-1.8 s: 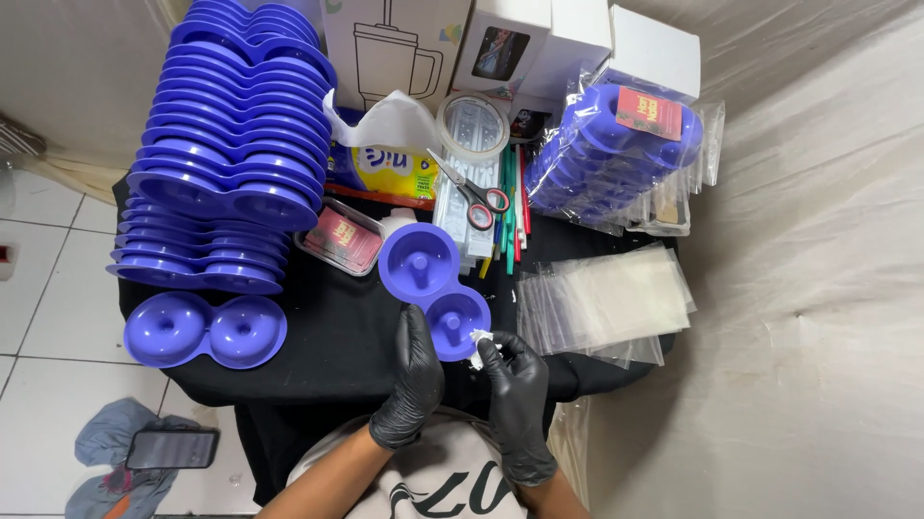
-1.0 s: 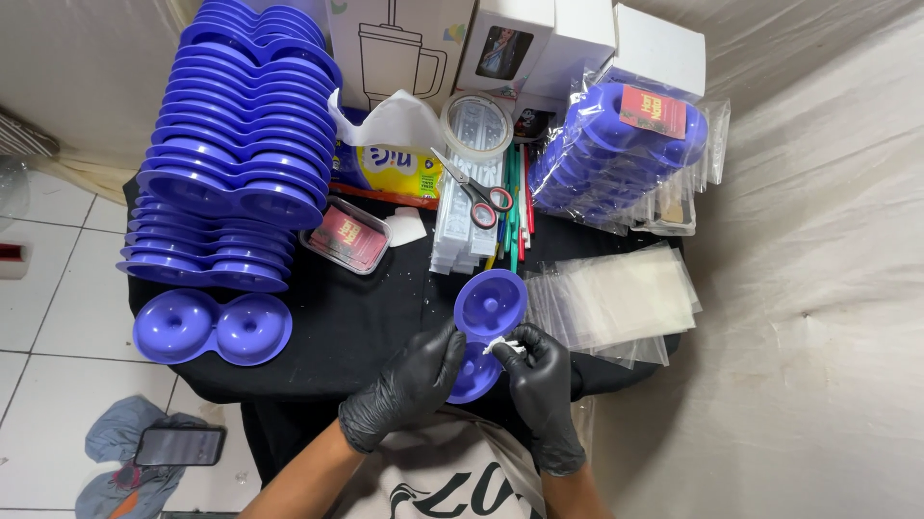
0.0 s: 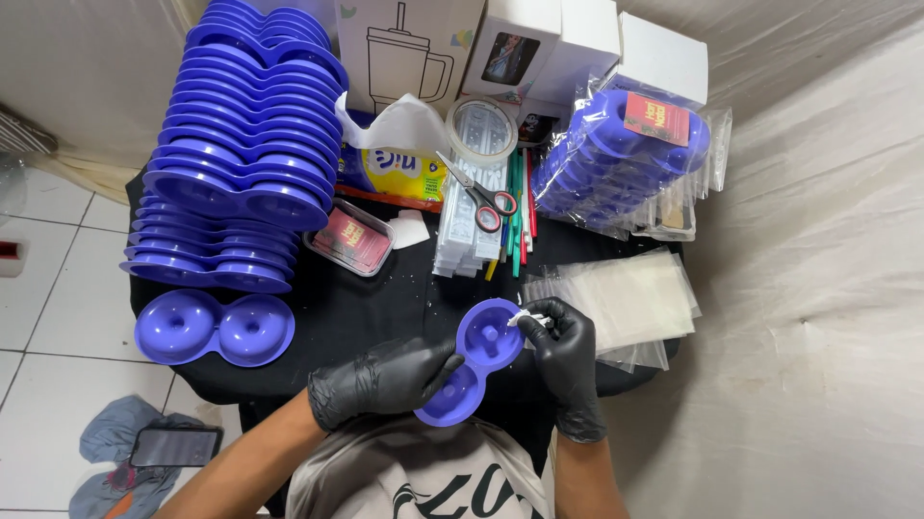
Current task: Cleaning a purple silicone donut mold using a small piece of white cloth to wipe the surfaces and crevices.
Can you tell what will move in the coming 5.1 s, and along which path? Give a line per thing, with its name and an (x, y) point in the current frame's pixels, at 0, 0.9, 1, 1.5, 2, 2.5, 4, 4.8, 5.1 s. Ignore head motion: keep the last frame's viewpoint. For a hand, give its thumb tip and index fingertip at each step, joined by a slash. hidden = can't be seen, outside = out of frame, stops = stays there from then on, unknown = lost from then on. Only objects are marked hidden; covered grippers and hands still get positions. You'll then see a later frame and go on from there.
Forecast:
purple silicone donut mold: (471, 363) (457, 310) (427, 319) (444, 330) (456, 347) (466, 355) (452, 356) (447, 349) (443, 344)
small white cloth: (528, 319) (503, 342) (474, 356) (488, 352) (485, 341) (504, 318) (514, 301) (457, 364) (445, 389)
left hand: (457, 358)/(449, 362) (404, 321)/(423, 292) (394, 334)/(404, 306) (406, 326)/(409, 305) (423, 335)/(453, 357) (438, 341)/(470, 347) (426, 349)/(424, 312) (424, 371)/(415, 332) (423, 354)/(423, 318)
right hand: (516, 317)/(519, 314) (504, 330)/(493, 332) (477, 344)/(472, 345) (483, 349)/(485, 352) (477, 338)/(481, 343) (501, 314)/(497, 317) (512, 300)/(524, 284) (478, 372)/(452, 354) (462, 391)/(456, 383)

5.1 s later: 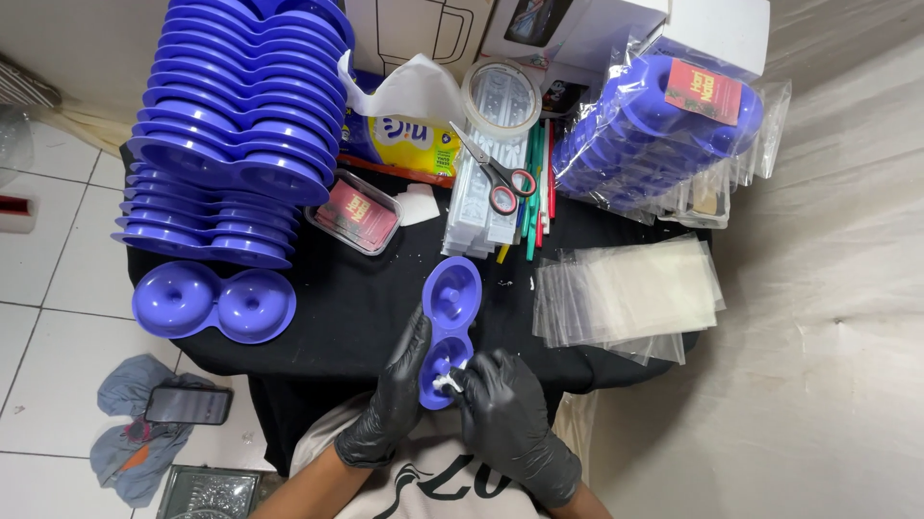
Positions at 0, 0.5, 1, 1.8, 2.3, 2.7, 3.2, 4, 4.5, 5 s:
purple silicone donut mold: (448, 332) (458, 337) (451, 332) (452, 328) (445, 342) (443, 322) (458, 322) (465, 336) stops
small white cloth: (448, 381) (460, 363) (483, 353) (433, 401) (466, 346) (488, 321) (446, 357) (503, 321) (513, 300) (491, 316)
left hand: (426, 342)/(428, 303) (438, 349)/(440, 306) (424, 321)/(445, 295) (433, 346)/(423, 300) (443, 378)/(397, 341) (446, 353)/(412, 313) (458, 346)/(433, 298) (460, 358)/(440, 305) (455, 355)/(447, 308) (448, 339)/(457, 299)
right hand: (464, 384)/(459, 374) (455, 364)/(456, 350) (497, 366)/(492, 349) (443, 388)/(449, 393) (450, 358)/(460, 372) (482, 335)/(493, 327) (462, 370)/(451, 360) (526, 336)/(510, 327) (518, 316)/(522, 305) (503, 331)/(496, 294)

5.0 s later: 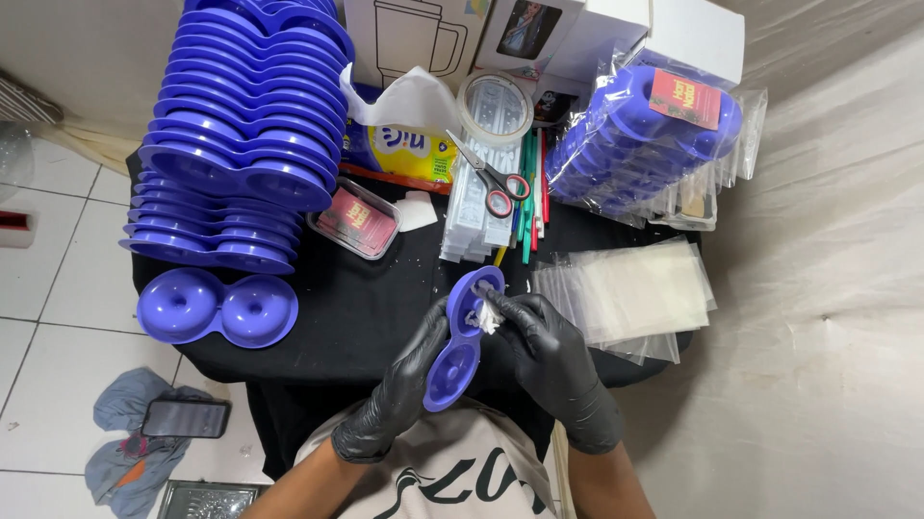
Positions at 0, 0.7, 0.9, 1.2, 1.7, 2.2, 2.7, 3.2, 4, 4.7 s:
small white cloth: (487, 314) (486, 337) (484, 339) (475, 343) (481, 322) (507, 295) (467, 317) (499, 296) (531, 311) (473, 338)
left hand: (445, 338)/(454, 299) (442, 328)/(462, 300) (447, 315)/(472, 300) (455, 320)/(477, 301) (463, 328)/(480, 284) (452, 330)/(466, 290) (457, 366)/(458, 317) (464, 327)/(481, 285) (429, 306)/(450, 275) (450, 309)/(471, 277)
right hand: (498, 330)/(491, 293) (501, 341)/(498, 331) (499, 346)/(501, 345) (479, 350)/(490, 349) (467, 325)/(478, 334) (517, 296)/(509, 309) (484, 322)/(474, 306) (502, 305)/(511, 300) (529, 312)/(536, 297) (476, 344)/(477, 330)

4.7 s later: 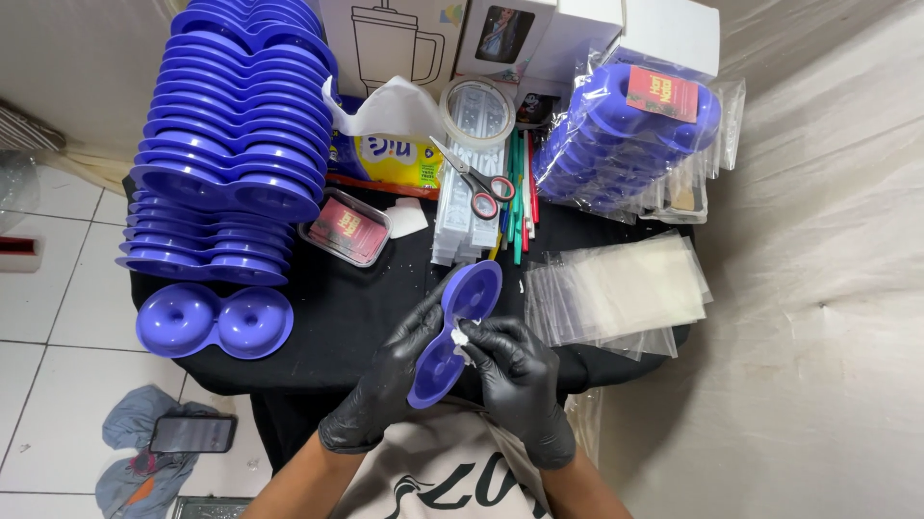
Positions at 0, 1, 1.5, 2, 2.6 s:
purple silicone donut mold: (455, 333) (428, 304) (451, 318) (417, 311) (420, 321)
small white cloth: (462, 339) (442, 362) (446, 312) (481, 350) (502, 290)
left hand: (438, 311)/(459, 279) (415, 312)/(406, 269) (414, 287)/(445, 264) (367, 280)/(411, 277) (392, 310)/(426, 297)
right hand: (467, 345)/(466, 330) (458, 362)/(444, 356) (454, 320)/(454, 306) (488, 348)/(477, 342) (503, 319)/(506, 318)

